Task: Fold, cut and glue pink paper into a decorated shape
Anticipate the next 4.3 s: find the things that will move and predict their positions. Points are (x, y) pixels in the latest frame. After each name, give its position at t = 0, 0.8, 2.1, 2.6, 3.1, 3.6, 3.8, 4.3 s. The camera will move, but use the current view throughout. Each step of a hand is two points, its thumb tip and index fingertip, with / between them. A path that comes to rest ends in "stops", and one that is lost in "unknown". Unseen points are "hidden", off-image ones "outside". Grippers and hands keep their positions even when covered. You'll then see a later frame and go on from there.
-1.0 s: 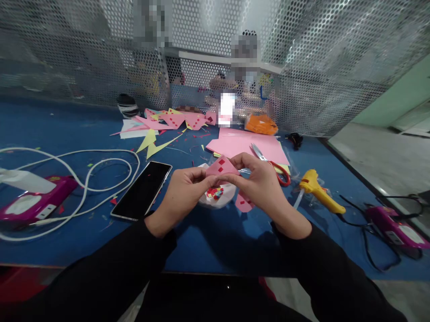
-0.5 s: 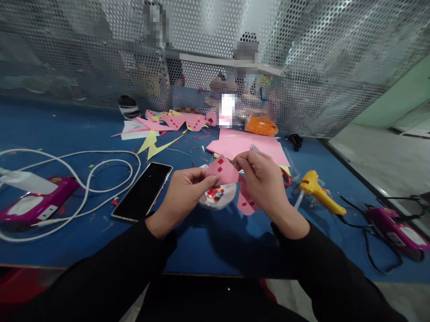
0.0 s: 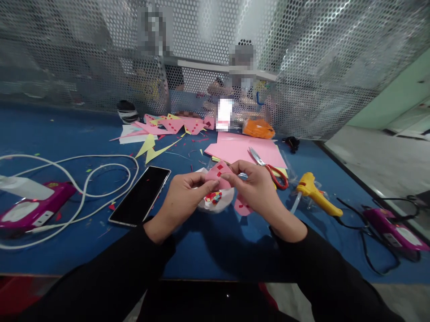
left hand: (221, 182)/(220, 186) (220, 179)/(220, 181) (220, 178)/(218, 180) (220, 181)/(219, 186) (219, 180)/(217, 186) (216, 176)/(214, 181) stops
right hand: (223, 173)/(233, 181) (221, 172)/(221, 173) (221, 173)/(228, 165) (226, 172)/(225, 167) (241, 165)/(232, 158) (249, 151)/(254, 140) (237, 160)/(234, 153) (269, 162)/(264, 152)

